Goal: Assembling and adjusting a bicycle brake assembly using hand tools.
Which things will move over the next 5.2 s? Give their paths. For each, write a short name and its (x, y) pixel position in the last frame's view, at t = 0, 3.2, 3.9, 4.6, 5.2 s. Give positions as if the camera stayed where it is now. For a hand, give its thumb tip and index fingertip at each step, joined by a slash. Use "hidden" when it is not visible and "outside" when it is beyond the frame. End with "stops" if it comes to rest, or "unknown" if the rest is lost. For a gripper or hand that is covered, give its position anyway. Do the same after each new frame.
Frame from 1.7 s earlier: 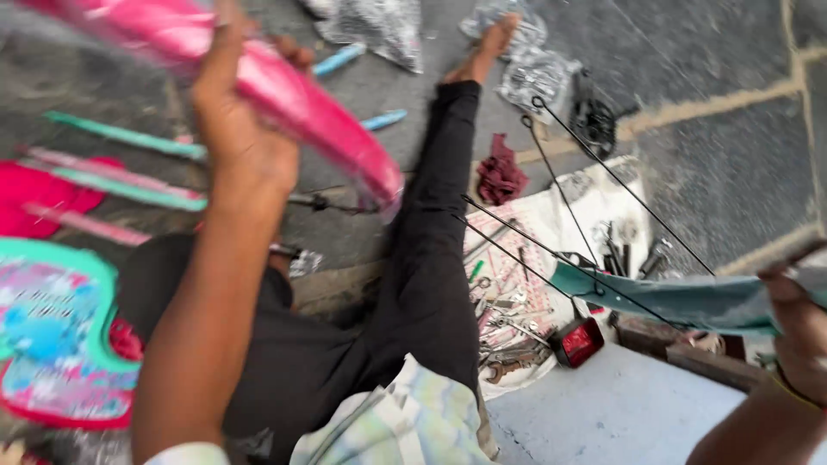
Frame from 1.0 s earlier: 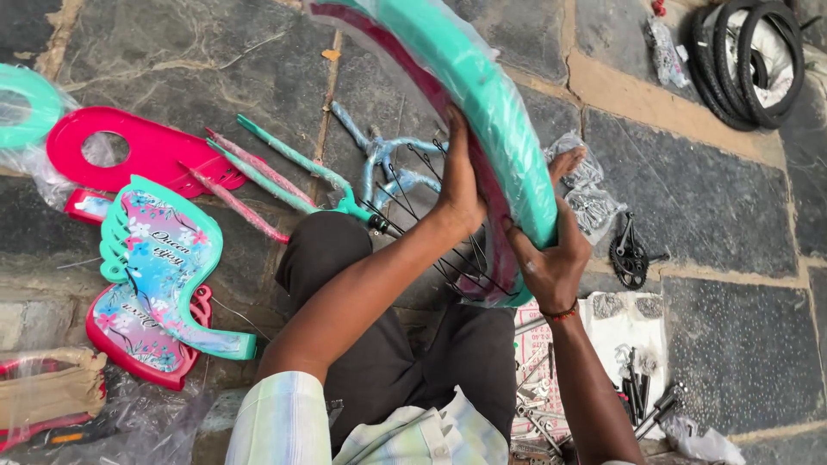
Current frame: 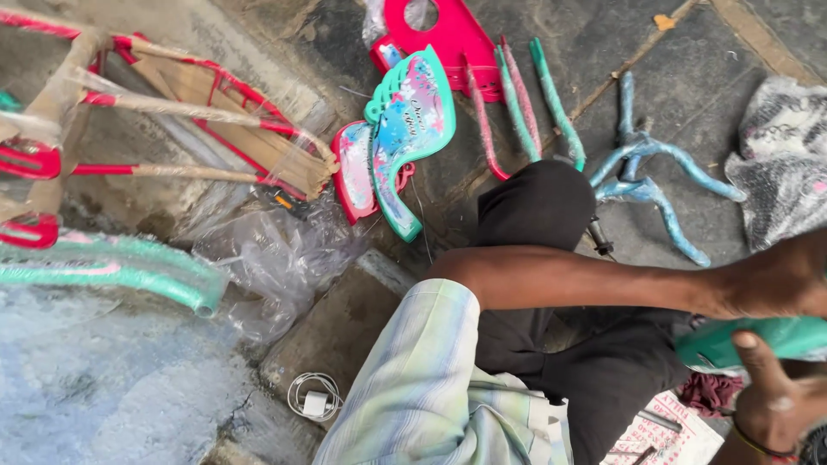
teal mudguard: (762, 341) hidden (798, 373) stops
clear plastic bag of brake parts: hidden outside outside (649, 206) (686, 201)
clear plastic packaging bag: (814, 237) (814, 237) (814, 237) (814, 237) (762, 250)
left hand: outside (604, 191)/(612, 177) (697, 211)/(699, 188) outside unknown
right hand: (739, 334)/(796, 311) (812, 285)/(801, 285) (742, 235)/(736, 237) (579, 225)/(579, 225) (727, 227)/(724, 242)

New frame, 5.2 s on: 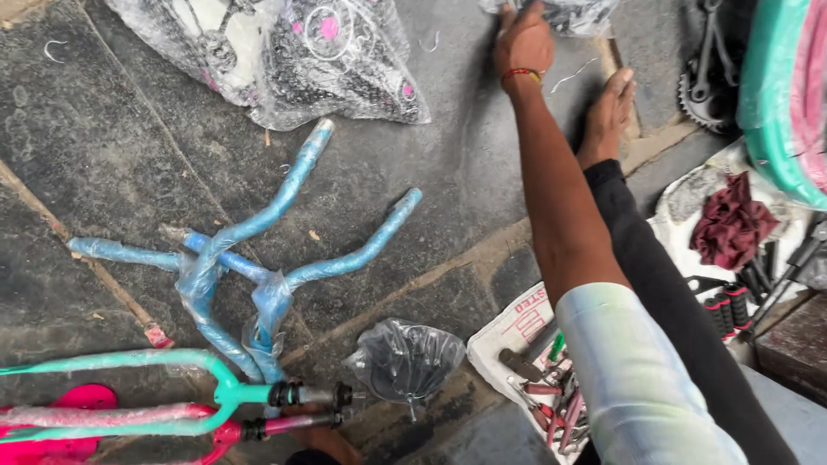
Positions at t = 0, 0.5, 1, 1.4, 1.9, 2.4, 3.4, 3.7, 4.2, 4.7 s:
clear plastic packaging bag: (569, 13) (433, 330) hidden outside outside outside outside outside outside outside
right hand: (512, 12)/(532, 23) (493, 178)/(502, 184) (445, 361)/(454, 347) (440, 294)/(455, 290) (431, 318)/(447, 308) (429, 324)/(446, 322) (434, 327)/(430, 298) (432, 311)/(432, 302) (433, 304)/(442, 291) (425, 293)/(446, 272)

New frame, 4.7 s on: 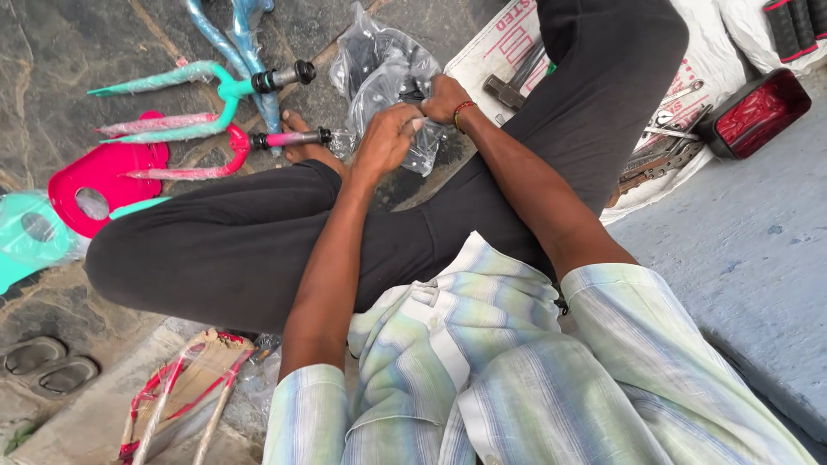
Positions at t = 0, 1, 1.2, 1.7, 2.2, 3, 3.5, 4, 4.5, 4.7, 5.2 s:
clear plastic packaging bag: (394, 110) (382, 119) (392, 132) (390, 107) (367, 104) (315, 90) (326, 47) (392, 68) (389, 41) (393, 56) (286, 375)
black brake caliper: hidden hidden (379, 119) (403, 59) (397, 108) (406, 89) (441, 50) (450, 45) (459, 28) (463, 35) (463, 25)
black brake caliper: hidden hidden hidden hidden hidden (373, 112) hidden hidden hidden hidden (333, 108)
coiled black brake cable: hidden hidden (350, 108) (380, 33) (395, 54) (419, 88) (448, 54) hidden hidden hidden hidden
black brake levers: hidden hidden hidden (434, 45) (405, 131) (446, 131) stops
left hand: (418, 126)/(416, 130) (333, 98)/(330, 105) (325, 113)/(308, 106) (346, 93)/(376, 95) (386, 129)/(380, 103) (307, 97)/(311, 93) (335, 62)/(337, 44) (373, 63)/(374, 53) (369, 61)/(375, 48) (344, 41)/(350, 24) (195, 4)/(206, 27)
right hand: (418, 108)/(440, 96) (399, 125)/(404, 102) (395, 134)/(404, 105) (433, 60)/(433, 60) (411, 91)/(392, 63) (425, 88)/(436, 90) (455, 68)/(464, 46) (445, 52)/(456, 5) (469, 26)/(470, 24) (473, 28)/(474, 24) (465, 33)/(469, 16)

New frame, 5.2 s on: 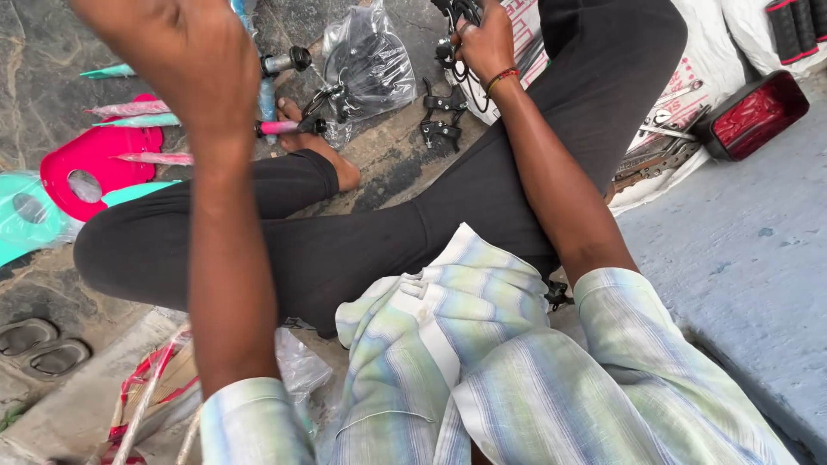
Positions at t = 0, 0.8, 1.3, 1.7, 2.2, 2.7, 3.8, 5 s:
black brake caliper: (459, 13) (400, 45) (362, 68) (352, 70) (306, 74) hidden (331, 92) (329, 95)
coiled black brake cable: hidden (429, 88) (399, 82) (403, 99) (415, 62) (394, 80) hidden hidden
left hand: outside (67, 272)/(54, 263) (396, 88)/(387, 87) (383, 91)/(369, 95) (331, 77)/(332, 87) (362, 66)/(347, 43) (334, 86)/(317, 73) (339, 98)/(328, 91)
right hand: (461, 21)/(465, 3) (413, 61)/(423, 70) (404, 91)/(398, 91) (408, 70)/(400, 54) (431, 29)/(420, 35) (433, 69)/(404, 46) outside (605, 48)/(625, 42)

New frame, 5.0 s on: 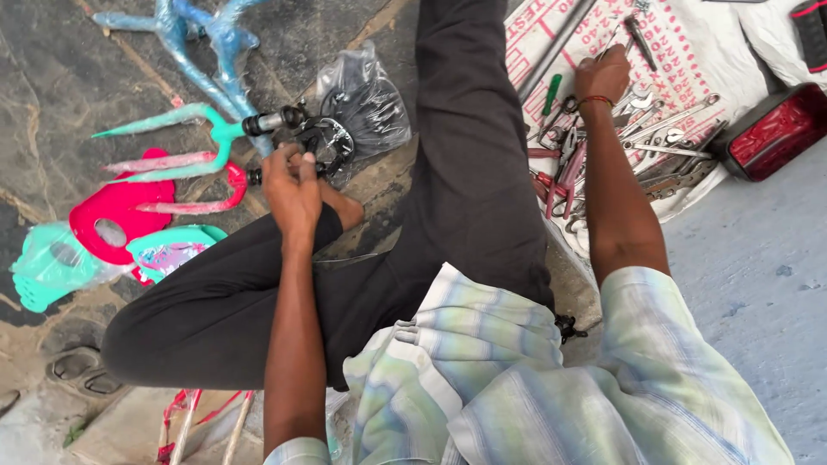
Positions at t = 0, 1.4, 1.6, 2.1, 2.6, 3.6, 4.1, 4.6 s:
black brake caliper: (300, 152) (285, 222) (289, 238) (298, 247) (338, 259) (348, 280) (359, 307) (376, 297)
small open-ended wrench: (607, 45) hidden (354, 175) (391, 194) (419, 212) (396, 248) (419, 262) (389, 314)
left hand: (309, 155)/(299, 148) (242, 238)/(270, 212) (221, 272)/(262, 215) (293, 308)/(302, 205) (348, 291)/(357, 233) (338, 322)/(385, 267) (332, 367)/(409, 280) (393, 352)/(397, 272)
right hand: (591, 63)/(612, 55) (315, 178)/(317, 174) (336, 193)/(337, 198) (389, 211)/(380, 200) (427, 229)/(416, 221) (401, 265)/(397, 248) (418, 280)/(414, 261) (376, 342)/(375, 308)

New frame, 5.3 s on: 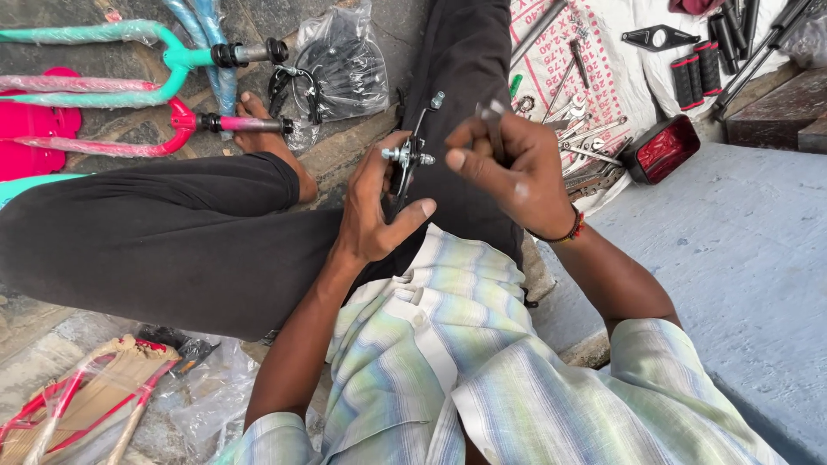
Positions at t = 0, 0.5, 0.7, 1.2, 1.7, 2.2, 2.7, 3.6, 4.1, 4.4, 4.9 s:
black brake caliper: (407, 158) (412, 193) (417, 195) (424, 197) (398, 196) (396, 203) (379, 189) (340, 172) (332, 199) stops
small open-ended wrench: (494, 127) (452, 158) (444, 167) (447, 161) (490, 156) (441, 171) (554, 74) hidden hidden hidden hidden
green-handled screwdriver: (514, 88) (514, 88) (514, 88) (514, 88) (514, 88) (514, 88) (514, 88) (507, 126) (394, 208) (373, 216) (366, 205)
left hand: (427, 205)/(406, 137) (432, 203)/(397, 134) (430, 200)/(398, 135) (435, 204)/(404, 140) (433, 223)/(393, 152) (426, 221)/(392, 156) (413, 241)/(383, 151) (341, 203)/(347, 159) (311, 227)/(357, 181) (304, 225)/(354, 189) (301, 231)/(359, 190)
right hand: (448, 176)/(451, 162) (453, 188)/(435, 189) (456, 194)/(442, 195) (458, 196)/(448, 194) (466, 195)/(450, 183) (422, 207)/(417, 206) (546, 81)/(547, 78) (539, 116)/(522, 115) (398, 220)/(397, 196) (390, 232)/(375, 202) (381, 232)/(370, 201)

